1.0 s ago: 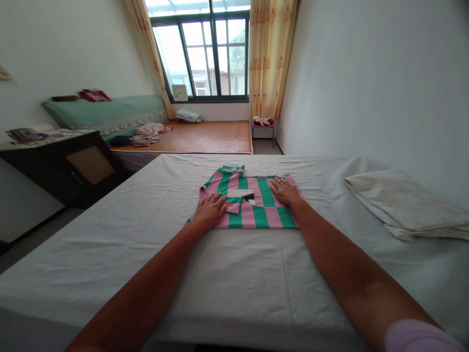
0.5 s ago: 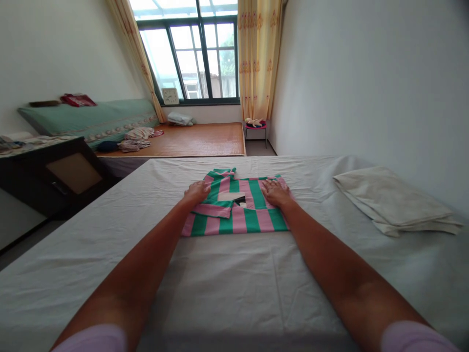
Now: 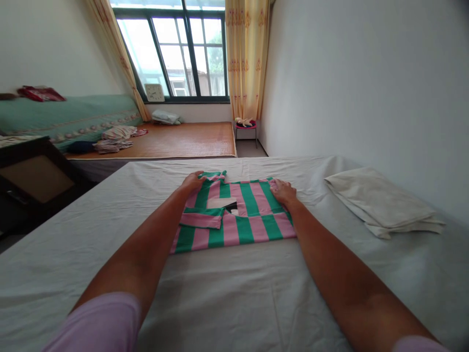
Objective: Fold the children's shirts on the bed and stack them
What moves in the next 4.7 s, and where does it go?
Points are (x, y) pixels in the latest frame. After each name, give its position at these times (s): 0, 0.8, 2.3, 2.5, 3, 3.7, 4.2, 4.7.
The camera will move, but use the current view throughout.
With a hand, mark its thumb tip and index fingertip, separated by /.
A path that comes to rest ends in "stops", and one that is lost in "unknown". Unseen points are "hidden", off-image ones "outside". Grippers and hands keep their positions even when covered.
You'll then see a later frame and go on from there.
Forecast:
green and pink striped shirt: (234, 214) (235, 222) (223, 234) (232, 234) (220, 243) (221, 242) (225, 234) (225, 234)
left hand: (206, 179)/(204, 174) (195, 232)/(214, 221) (188, 243)/(194, 230) (195, 216)/(191, 224) (182, 225)/(190, 219) (181, 245)/(188, 242) (181, 222)/(176, 225) (199, 217)/(205, 210)
right hand: (271, 188)/(274, 180) (269, 193)/(271, 175) (203, 223)/(202, 229) (205, 216)/(207, 210) (221, 208)/(214, 208) (219, 232)/(209, 231) (226, 205)/(224, 198) (217, 217)/(214, 214)

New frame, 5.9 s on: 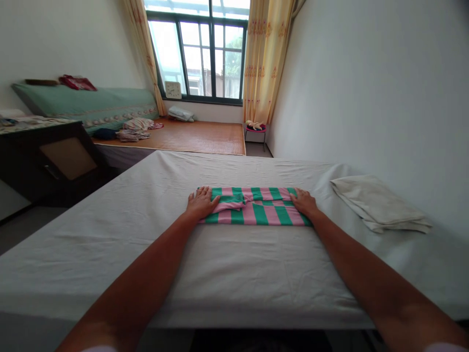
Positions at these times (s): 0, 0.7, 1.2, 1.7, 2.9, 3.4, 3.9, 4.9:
green and pink striped shirt: (254, 206) (250, 207) (220, 207) (226, 205) stops
right hand: (292, 194)/(294, 188) (286, 197)/(293, 201) (214, 184)/(218, 185) (238, 202)/(235, 195) (239, 208)/(233, 197) (243, 202)/(237, 196) (247, 198)/(242, 196) (256, 206)/(254, 197)

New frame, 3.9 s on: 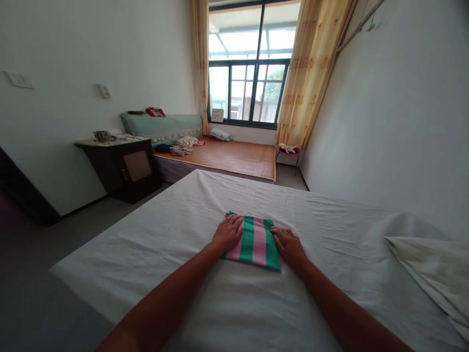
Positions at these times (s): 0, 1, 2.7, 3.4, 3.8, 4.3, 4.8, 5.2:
green and pink striped shirt: (251, 241) (251, 241) hidden (467, 274) (460, 265) (453, 255) (444, 244) (259, 199)
off-white shirt: (438, 274) (438, 274) (438, 274) (438, 274) (443, 277) (449, 282) (456, 288) (285, 196)
left hand: (243, 227)/(244, 219) (241, 229)/(244, 222) (269, 238)/(271, 233) (269, 243)/(272, 237) (267, 243)/(272, 239) (267, 243)/(273, 240) (266, 245)/(273, 241) (228, 208)/(232, 201)
right hand: (275, 237)/(269, 232) (285, 249)/(282, 236) unknown

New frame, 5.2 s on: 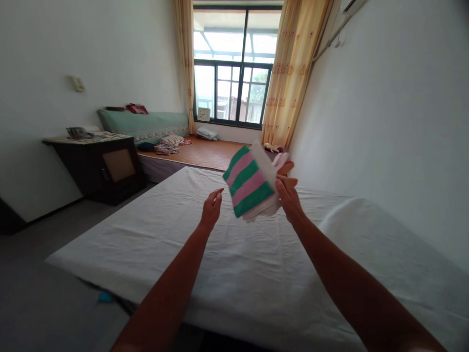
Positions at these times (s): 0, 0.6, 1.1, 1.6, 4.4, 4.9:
green and pink striped shirt: (245, 182) (174, 208) (176, 198) (149, 203) stops
off-white shirt: (265, 181) (188, 230) (189, 221) (177, 229) (219, 178) (192, 186)
rust orange shirt: (288, 176) (205, 197) (221, 190) (237, 212) (237, 212) (216, 199)
light pink shirt: (280, 160) (202, 209) (212, 205) (218, 203) (224, 221) (221, 201)
coral red printed shirt: hidden (196, 220) (196, 211) (196, 211) (162, 210) (184, 206)
left hand: (220, 195)/(223, 190) (183, 216)/(181, 216) (181, 198)/(182, 200) (182, 197)/(182, 191) (166, 213)/(169, 210) (198, 210)/(196, 194)
right hand: (281, 180)/(276, 180) (219, 206)/(216, 203) (236, 176)/(235, 182) (228, 193)/(221, 189) (247, 158)/(247, 156) unknown

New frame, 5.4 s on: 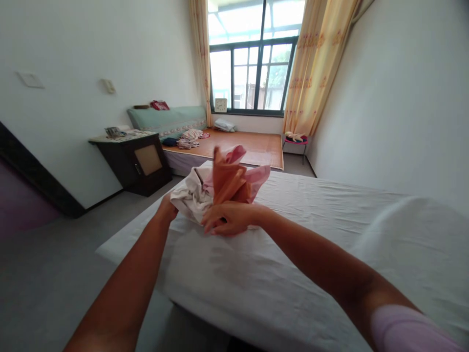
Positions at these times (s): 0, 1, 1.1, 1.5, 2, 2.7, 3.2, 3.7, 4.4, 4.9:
green and pink striped shirt: (179, 201) (179, 201) (179, 201) (179, 201) (179, 201) (179, 201) hidden hidden (240, 202) (269, 147)
off-white shirt: (192, 196) (195, 208) (195, 208) (195, 208) (195, 208) (195, 208) hidden hidden hidden hidden
rust orange shirt: (229, 186) (214, 244) (214, 244) (214, 244) (219, 244) (206, 208) (210, 229) (223, 230) (195, 239) (195, 239)
light pink shirt: (251, 176) (226, 199) (226, 199) (226, 188) (190, 194) (190, 194) (190, 194) (190, 194) hidden hidden
coral red printed shirt: (225, 209) (249, 213) (249, 213) (249, 213) (243, 210) (241, 173) (218, 184) (233, 201) (207, 192) (218, 179)
left hand: (190, 188)/(192, 187) (179, 170)/(184, 167) (197, 177)/(203, 175) (203, 187)/(209, 182) (208, 240)/(211, 212) (194, 193)/(192, 193) (201, 213)/(202, 208) (214, 212)/(219, 197) (185, 198)/(185, 185) (209, 207)/(210, 198)
right hand: (214, 229)/(204, 230) (246, 170)/(245, 169) (240, 185)/(241, 183) (243, 178)/(243, 180) (251, 214)/(254, 213) (263, 146)/(259, 146) (247, 154)/(246, 153) (250, 215)/(248, 200) (242, 192)/(245, 190) (273, 123)/(267, 119)

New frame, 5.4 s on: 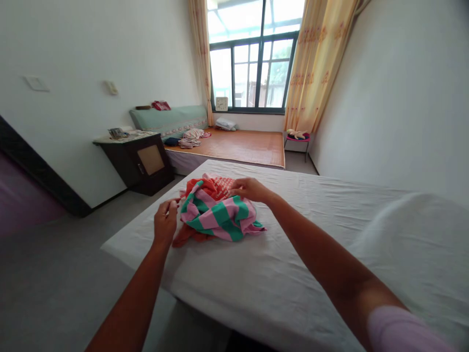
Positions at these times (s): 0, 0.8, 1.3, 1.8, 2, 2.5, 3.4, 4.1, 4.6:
green and pink striped shirt: (220, 213) (207, 212) (216, 202) (215, 194) (219, 196) (230, 216) stops
right hand: (231, 190)/(232, 192) (252, 163)/(249, 165) (228, 196)/(227, 196) (268, 197)/(266, 185) (356, 218)/(359, 213) (391, 239)/(390, 231) (385, 236)/(378, 228) (384, 240)/(377, 231) (378, 238)/(370, 229)

